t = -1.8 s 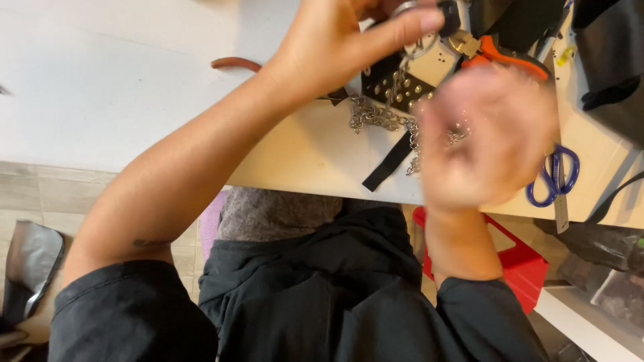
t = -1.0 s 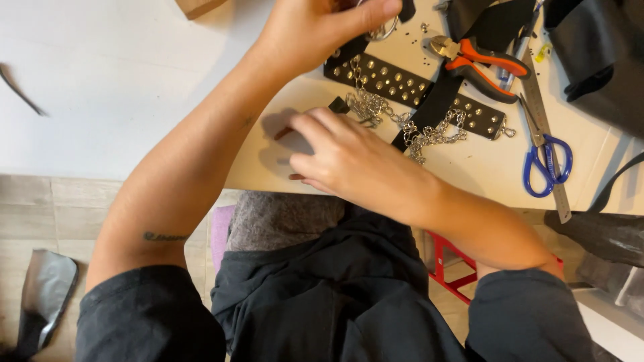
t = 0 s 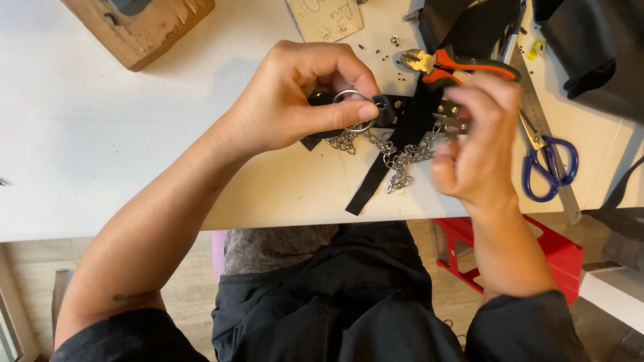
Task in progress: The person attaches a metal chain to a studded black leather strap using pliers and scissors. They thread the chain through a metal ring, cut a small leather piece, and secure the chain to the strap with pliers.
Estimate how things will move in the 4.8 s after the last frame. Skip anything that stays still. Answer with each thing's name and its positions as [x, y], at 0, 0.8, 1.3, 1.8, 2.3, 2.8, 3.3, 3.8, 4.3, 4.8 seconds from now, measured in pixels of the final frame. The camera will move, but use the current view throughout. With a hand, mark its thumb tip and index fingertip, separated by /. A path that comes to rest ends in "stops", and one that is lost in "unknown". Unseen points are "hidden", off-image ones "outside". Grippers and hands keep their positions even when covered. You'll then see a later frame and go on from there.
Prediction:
studded black leather strap with metal ring: [392, 111] [350, 119] [329, 139] [321, 145] [319, 145] [326, 136] [327, 136] [330, 135] [327, 147] [329, 157]
silver metal chain: [382, 147] [370, 142] [364, 148] [365, 156] [359, 157] [352, 151] [354, 152] [362, 150] [371, 158] [374, 163]
needle-nose pliers with reddish-brown handles: [455, 125] [407, 109] [400, 108] [394, 120] [399, 128] [435, 79] [427, 99] [436, 98] [404, 123] [396, 136]
small black leather piece: [380, 104] [377, 96] [373, 97] [370, 104] [383, 103] [445, 32] [394, 65] [383, 69] [371, 73] [356, 78]
left hand: [375, 112]/[370, 100] [369, 102]/[364, 90] [360, 101]/[366, 88] [356, 111]/[361, 104] [355, 111]/[360, 104] [360, 93]/[373, 80] [359, 97]/[363, 93] [358, 96]/[365, 98] [364, 114]/[368, 112] [364, 128]/[369, 126]
right hand: [445, 142]/[455, 91] [401, 141]/[437, 46] [398, 153]/[440, 40] [391, 166]/[408, 49] [400, 166]/[399, 85] [422, 131]/[408, 81] [442, 126]/[454, 95] [439, 129]/[431, 74] [410, 166]/[427, 127] [395, 163]/[434, 146]

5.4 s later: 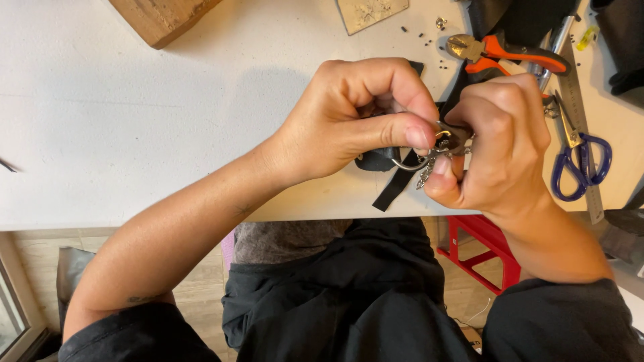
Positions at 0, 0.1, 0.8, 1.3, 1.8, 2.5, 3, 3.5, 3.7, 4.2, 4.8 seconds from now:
studded black leather strap with metal ring: [378, 159] [379, 159] [382, 158] [384, 159] [405, 148] [402, 153] [406, 131] [446, 100] [445, 100] [445, 102] [437, 107]
silver metal chain: [429, 165] [428, 165] [428, 157] [433, 162] [445, 157] [445, 157] [436, 167] [438, 157] [441, 159] [443, 169] [442, 143]
needle-nose pliers with reddish-brown handles: [457, 139] [455, 139] [452, 134] [456, 135] [495, 130] [556, 111] [533, 93] [520, 126] [507, 139] [473, 150] [458, 158]
left hand: [430, 134]/[424, 126] [428, 134]/[424, 125] [423, 136]/[412, 119] [422, 135]/[414, 121] [441, 138]/[439, 120] [428, 126]/[423, 100] [445, 152]/[440, 116] [443, 141]/[452, 117] [435, 140]/[444, 119] [425, 151]/[433, 131] [407, 159]/[411, 143]
right hand: [441, 164]/[462, 107] [439, 162]/[459, 108] [435, 165]/[454, 102] [444, 168]/[462, 104] [478, 166]/[494, 70] [490, 135]/[483, 108] [470, 111]/[470, 109] [498, 137]/[493, 74] [486, 152]/[504, 83] [457, 168]/[469, 108] [442, 178]/[458, 115]

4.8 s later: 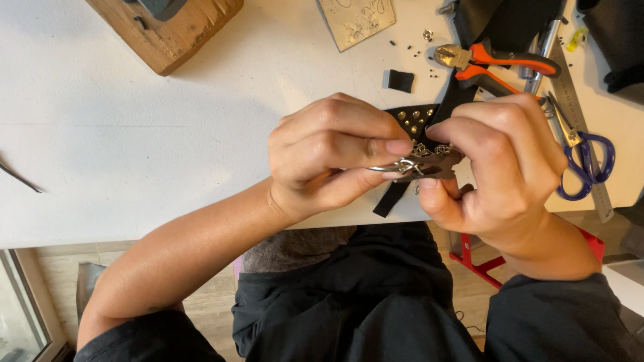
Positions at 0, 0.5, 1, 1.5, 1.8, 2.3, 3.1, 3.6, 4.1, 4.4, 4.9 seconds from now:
studded black leather strap with metal ring: [414, 120] [421, 120] [428, 124] [435, 126] [435, 126] [437, 127] [427, 123] [430, 118] [440, 121] stops
silver metal chain: [421, 153] [424, 149] [455, 171] [466, 177] [466, 177] [466, 179] [444, 163] [442, 159] [446, 164] [448, 178] [442, 152]
needle-nose pliers with reddish-brown handles: [441, 165] [436, 164] [437, 167] [439, 169] [437, 166] [438, 170] [491, 119] [495, 131] [470, 147] [462, 155] [458, 161]
left hand: [388, 168]/[393, 154] [383, 164]/[386, 155] [388, 160]/[387, 157] [387, 158]/[391, 158] [384, 150]/[388, 156] [398, 168]/[403, 154] [413, 175]/[398, 149] [421, 159]/[417, 136] [410, 159]/[404, 140] [412, 161]/[406, 146] [416, 169]/[412, 157]
right hand: [424, 185]/[441, 124] [425, 177]/[437, 127] [430, 186]/[443, 134] [431, 182]/[443, 137] [432, 182]/[444, 136] [433, 184]/[449, 142] [453, 156]/[444, 132] [451, 143]/[445, 121] [457, 173]/[454, 76] [454, 177]/[449, 86] [450, 173]/[451, 100]

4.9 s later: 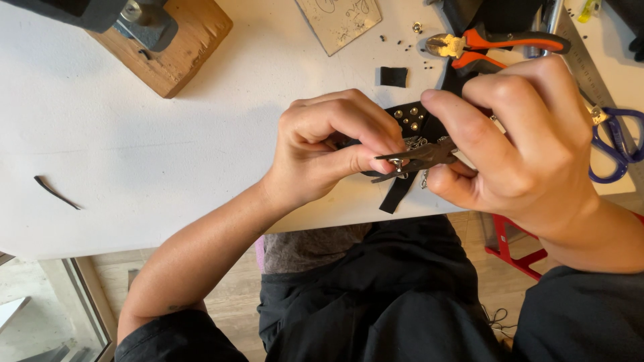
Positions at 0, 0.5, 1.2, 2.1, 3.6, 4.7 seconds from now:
silver metal chain: [418, 146] [419, 146] [422, 146] [420, 146] [418, 145] [427, 155]
needle-nose pliers with reddish-brown handles: [441, 153] [442, 157] [441, 160] [440, 158] [420, 160] [453, 135]
left hand: [393, 164]/[389, 152] [394, 165]/[392, 153] [393, 165]/[392, 156] [390, 177]/[380, 157] [379, 172]/[372, 160] [391, 145]/[388, 125]
right hand: [432, 165]/[430, 92] [431, 184]/[446, 111] [425, 171]/[453, 124] [432, 158]/[456, 114] [419, 180]/[402, 88] [441, 156]/[441, 60]

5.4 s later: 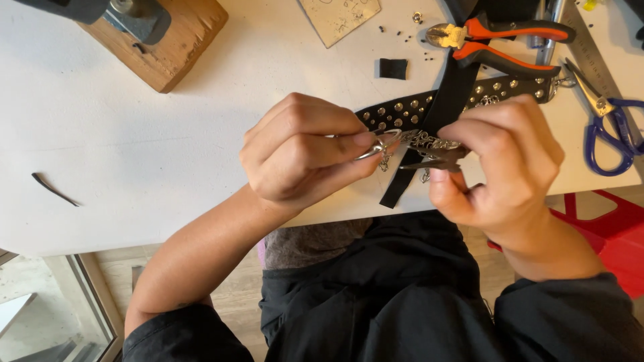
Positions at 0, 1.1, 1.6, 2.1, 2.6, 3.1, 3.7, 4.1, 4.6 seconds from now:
studded black leather strap with metal ring: [401, 112] [411, 106] [418, 102] [396, 104] [390, 107] [384, 109] [382, 105] [400, 106] [385, 106]
silver metal chain: [423, 143] [420, 152] [420, 145] [410, 139] [372, 136] [366, 139] [370, 139] [396, 136] [396, 135]
needle-nose pliers with reddish-brown handles: [450, 158] [462, 144] [465, 129] [476, 100] [399, 154] [389, 160] [418, 148] [454, 160] [459, 162]
left hand: [382, 150]/[357, 147] [400, 158]/[386, 113] [393, 121]/[393, 114] [278, 72]/[278, 56] [363, 63]/[364, 56] [362, 62]/[361, 66] [354, 76]/[348, 80] [358, 76]/[328, 63] [345, 160]/[325, 156]
right hand: [435, 165]/[450, 130] [446, 147]/[466, 113] [451, 140]/[470, 96] [472, 105]/[482, 96] [407, 158]/[408, 134] [401, 164]/[403, 146] [416, 161]/[418, 130] [463, 194]/[470, 129] [612, 154]/[641, 141]

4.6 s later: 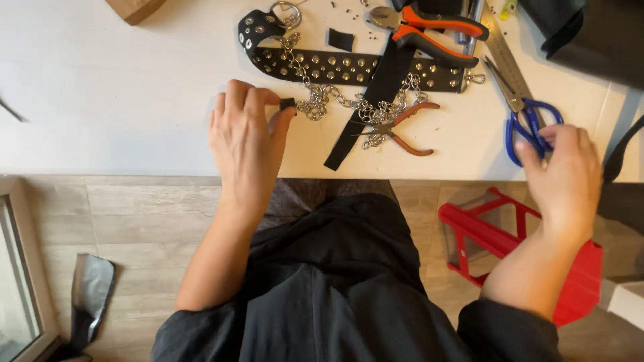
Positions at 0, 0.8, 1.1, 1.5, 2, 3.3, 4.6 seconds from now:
studded black leather strap with metal ring: [332, 67] [332, 67] [332, 67] [332, 67] [332, 67] [332, 67] [319, 65]
silver metal chain: [340, 100] [340, 100] [340, 100] [340, 100] [340, 100] [340, 100] [325, 98]
blue-handled scissors: [522, 111] [579, 122] [375, 196] [311, 191] [302, 185] [489, 56] hidden
small black leather piece: [288, 105] [282, 116] [309, 148] [279, 146] [271, 145] [351, 106] hidden
tiny black leather offcut: hidden hidden hidden hidden [285, 135] [276, 87] [276, 87]
left hand: [289, 113]/[269, 102] [274, 129]/[264, 104] [297, 155]/[278, 137] [266, 153]/[245, 133] [262, 153]/[245, 131] [346, 106]/[343, 90] [290, 33]/outside
right hand: [525, 145]/[546, 134] [539, 151]/[569, 139] [380, 238]/[379, 210] [320, 231]/[337, 201] [305, 212]/[338, 203] [353, 109]/[359, 101] outside

